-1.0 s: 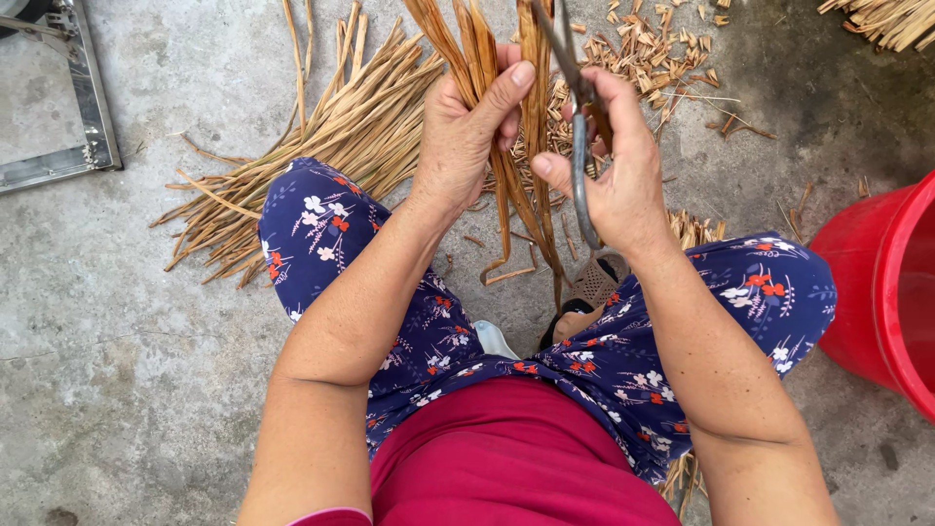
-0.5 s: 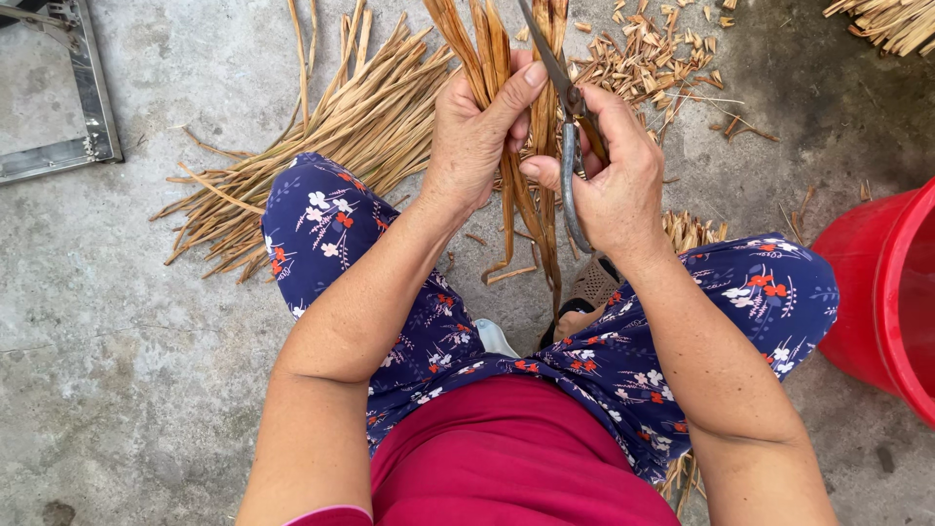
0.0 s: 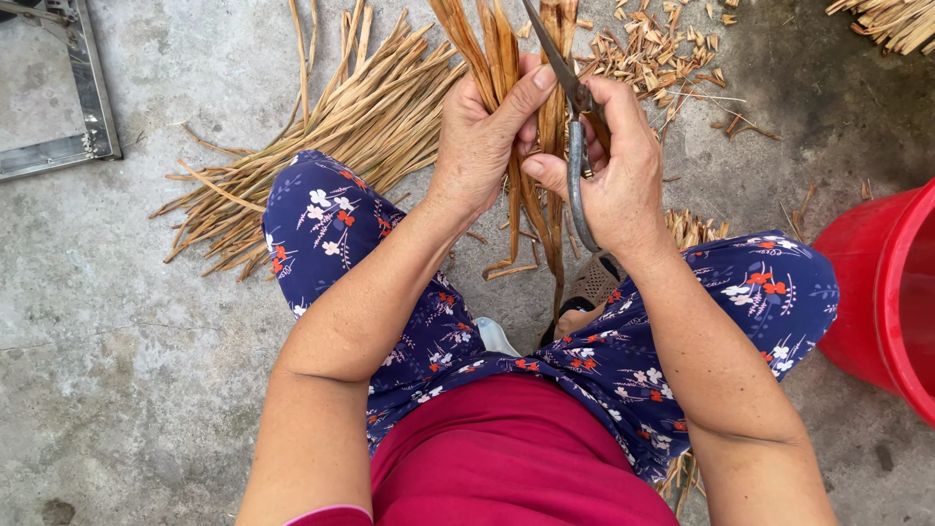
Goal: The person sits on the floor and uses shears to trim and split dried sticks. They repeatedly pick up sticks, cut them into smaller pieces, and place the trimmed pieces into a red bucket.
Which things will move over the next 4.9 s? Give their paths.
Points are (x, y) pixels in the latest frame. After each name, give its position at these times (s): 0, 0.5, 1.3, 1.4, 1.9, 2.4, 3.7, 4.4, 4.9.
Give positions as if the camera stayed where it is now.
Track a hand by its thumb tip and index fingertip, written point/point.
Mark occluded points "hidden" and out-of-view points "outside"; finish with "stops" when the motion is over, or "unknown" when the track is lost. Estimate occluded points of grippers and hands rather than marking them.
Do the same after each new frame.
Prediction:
metal shears: (576, 117) (607, 104) (660, 87) (663, 84) (740, 73) (664, 89) (575, 112) (569, 104) hidden
bunch of brown dried sticks: (522, 117) (531, 133) (551, 135) (563, 132) (515, 137) (540, 136) (524, 133) (541, 137) (599, 132)
left hand: (542, 76)/(546, 76) (557, 88)/(561, 88) (581, 118)/(584, 90) (594, 136)/(588, 110) (558, 92)/(548, 96) (577, 117)/(576, 104) (547, 87)/(540, 67) (550, 82)/(563, 47) (586, 152)/(581, 124)
right hand: (520, 163)/(575, 92) (554, 126)/(583, 90) (590, 105)/(652, 53) (587, 100)/(651, 48) (660, 91)/(701, 35) (589, 107)/(643, 45) (531, 139)/(561, 88) (528, 116)/(563, 74) unknown

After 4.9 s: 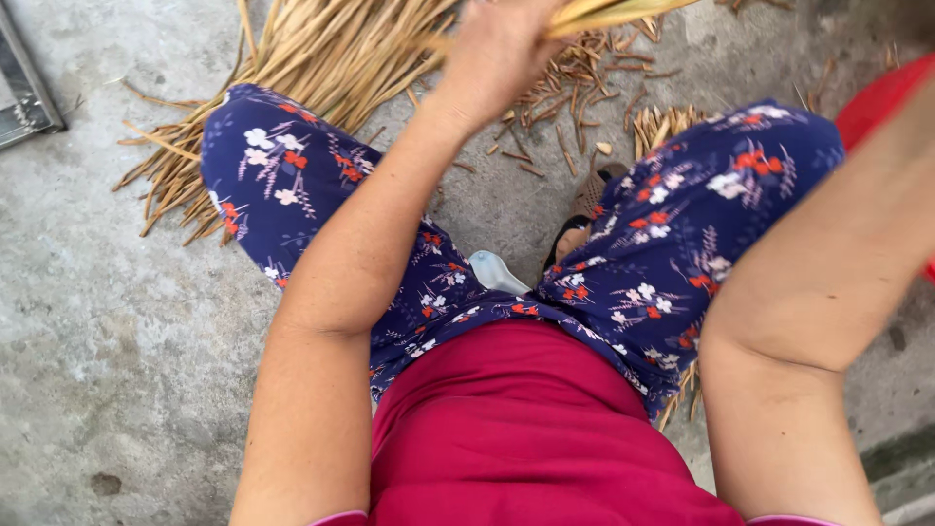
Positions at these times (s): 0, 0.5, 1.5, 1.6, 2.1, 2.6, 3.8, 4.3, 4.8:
metal shears: hidden hidden hidden hidden (822, 77) outside outside outside outside
bunch of brown dried sticks: (584, 15) (921, 354) hidden hidden hidden hidden hidden hidden hidden
bunch of golden dried sticks: hidden hidden hidden hidden hidden outside outside (559, 48) (559, 52)
left hand: (570, 42)/(562, 7) (504, 57)/(483, 16) unknown

